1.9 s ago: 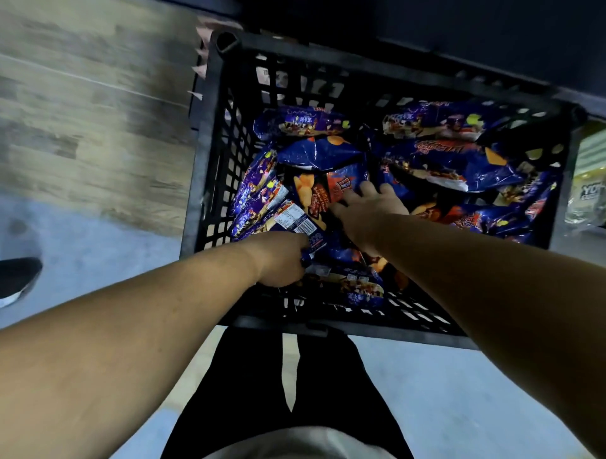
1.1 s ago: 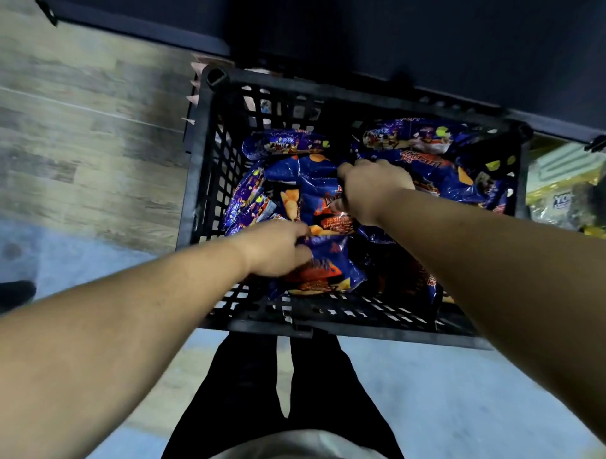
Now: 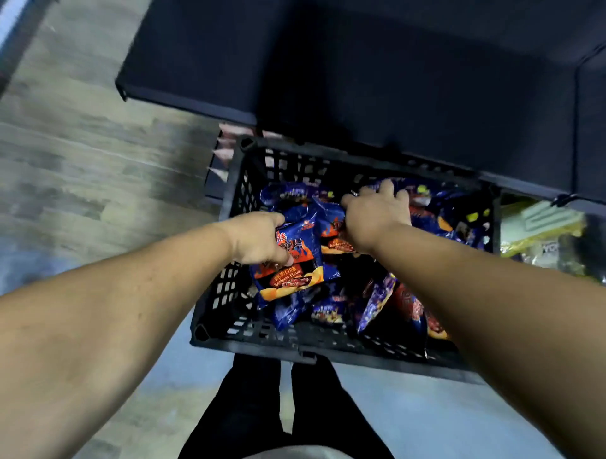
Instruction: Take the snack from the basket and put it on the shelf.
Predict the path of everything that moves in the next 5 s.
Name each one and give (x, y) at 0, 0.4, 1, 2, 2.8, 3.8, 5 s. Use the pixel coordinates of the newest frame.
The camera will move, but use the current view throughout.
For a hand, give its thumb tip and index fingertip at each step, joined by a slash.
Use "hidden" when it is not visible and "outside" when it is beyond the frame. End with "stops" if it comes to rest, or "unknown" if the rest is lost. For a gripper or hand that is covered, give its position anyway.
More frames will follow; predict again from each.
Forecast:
blue and orange snack bag: (289, 257) (284, 194) hidden hidden hidden hidden hidden
blue and orange snack bag: (336, 229) (368, 176) outside hidden hidden hidden hidden
left hand: (296, 263)/(284, 233) (290, 189)/(274, 163) outside unknown
right hand: (355, 219)/(348, 203) (365, 174)/(377, 135) outside unknown

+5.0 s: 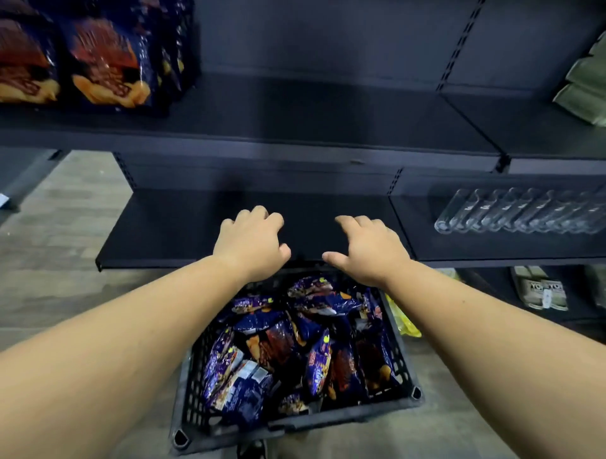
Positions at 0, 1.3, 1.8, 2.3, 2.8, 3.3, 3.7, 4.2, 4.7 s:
blue and orange snack bag: (319, 362) (327, 350) (308, 350) (319, 339) (333, 345) (340, 355) (331, 342) (318, 357) (323, 360)
blue and orange snack bag: (345, 371) (348, 362) (340, 354) (337, 348) (351, 350) (354, 345) (361, 344) (349, 352) (349, 352)
left hand: (288, 239)/(279, 219) (330, 373)/(307, 351) (303, 366)/(284, 341) (313, 341)/(295, 315) (334, 357)/(309, 314) (345, 354)/(318, 320) (322, 334)/(300, 334) (306, 343)/(283, 341) (306, 368)/(306, 343)
right hand: (322, 249)/(337, 212) (345, 367)/(360, 353) (346, 353)/(348, 341) (336, 354)/(337, 338) (348, 351)/(350, 335) (351, 351)/(350, 335) (355, 339)/(356, 323) (346, 348)/(348, 332) (346, 350)/(347, 334)

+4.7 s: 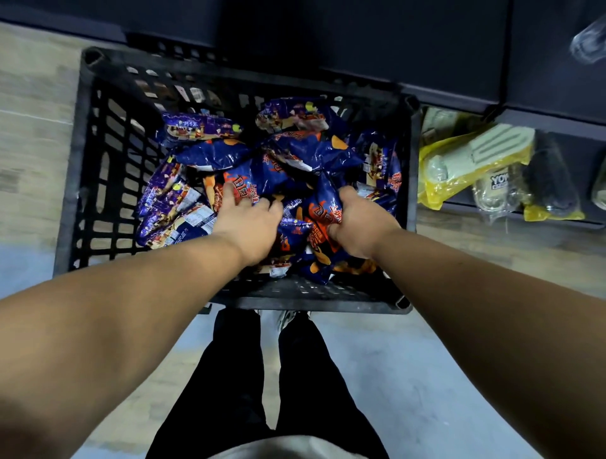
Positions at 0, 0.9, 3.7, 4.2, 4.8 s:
blue and orange snack bag: (287, 232) outside hidden hidden hidden
blue and orange snack bag: (329, 227) outside hidden hidden hidden
right hand: (327, 222)/(337, 201) outside unknown

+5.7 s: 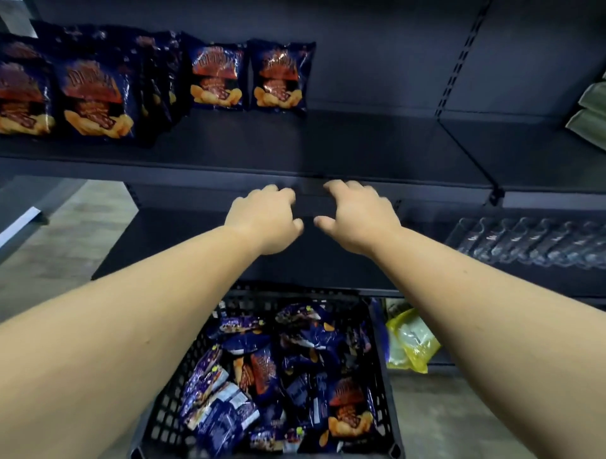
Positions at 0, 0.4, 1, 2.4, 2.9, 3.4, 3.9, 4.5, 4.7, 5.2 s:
blue and orange snack bag: (257, 371) (257, 371) (257, 371) (260, 352) (265, 372) (249, 359) (247, 356) (240, 353) (241, 357) (252, 356)
blue and orange snack bag: (308, 397) (308, 397) (308, 397) (292, 367) (300, 356) (288, 375) (273, 376) (279, 367) (284, 367) (284, 368)
left hand: (302, 217)/(292, 199) (293, 290)/(287, 275) (270, 370)/(264, 362) (261, 370)/(254, 354) (267, 375)/(259, 365) (252, 355)/(237, 343) (254, 355)/(243, 346) (248, 355)/(242, 329) (245, 362)/(237, 343) (256, 367)/(253, 336)
right hand: (314, 214)/(326, 183) (311, 292)/(321, 265) (305, 371)/(314, 349) (300, 368)/(306, 352) (307, 357)/(316, 346) (286, 406)/(289, 357) (275, 388)/(274, 363) (286, 370)/(288, 341) (288, 374)/(300, 356) (285, 378)/(292, 352)

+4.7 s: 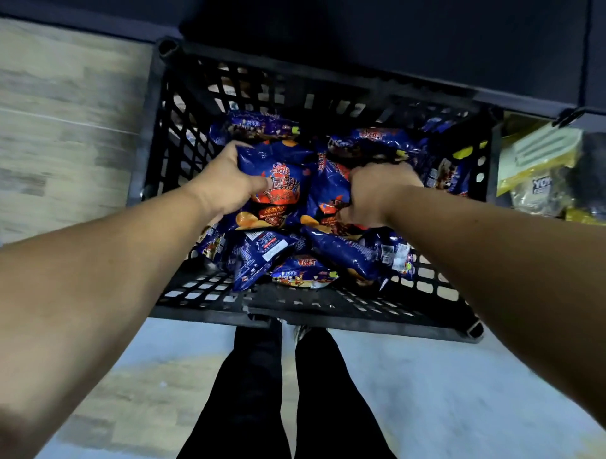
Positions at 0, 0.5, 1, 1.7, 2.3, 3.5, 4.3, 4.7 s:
blue and orange snack bag: (273, 187) (291, 190) (292, 175) outside hidden hidden hidden hidden
blue and orange snack bag: (329, 197) (329, 198) (344, 188) outside hidden hidden hidden hidden
left hand: (272, 184)/(258, 154) (290, 193)/(284, 146) (281, 179)/(283, 148) unknown
right hand: (337, 211)/(357, 186) (333, 215)/(343, 179) (354, 199)/(364, 155) unknown

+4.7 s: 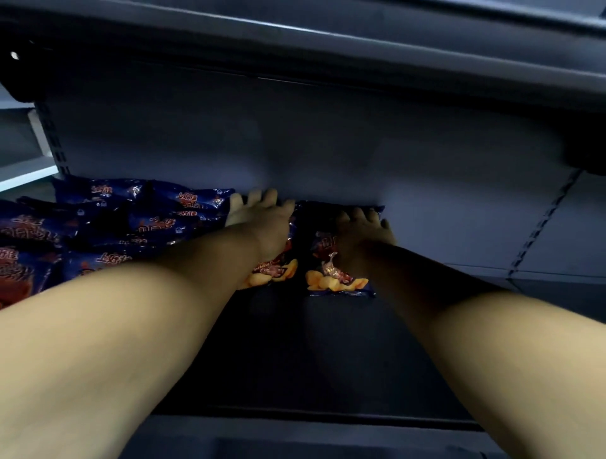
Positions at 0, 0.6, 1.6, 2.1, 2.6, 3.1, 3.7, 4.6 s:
blue and orange snack bag: (273, 254) (255, 244) (255, 244) hidden hidden hidden hidden hidden
left hand: (273, 233)/(290, 195) (321, 258)/(318, 223) outside outside outside outside outside outside
right hand: (340, 254)/(340, 211) (341, 268)/(351, 214) outside outside outside outside outside outside

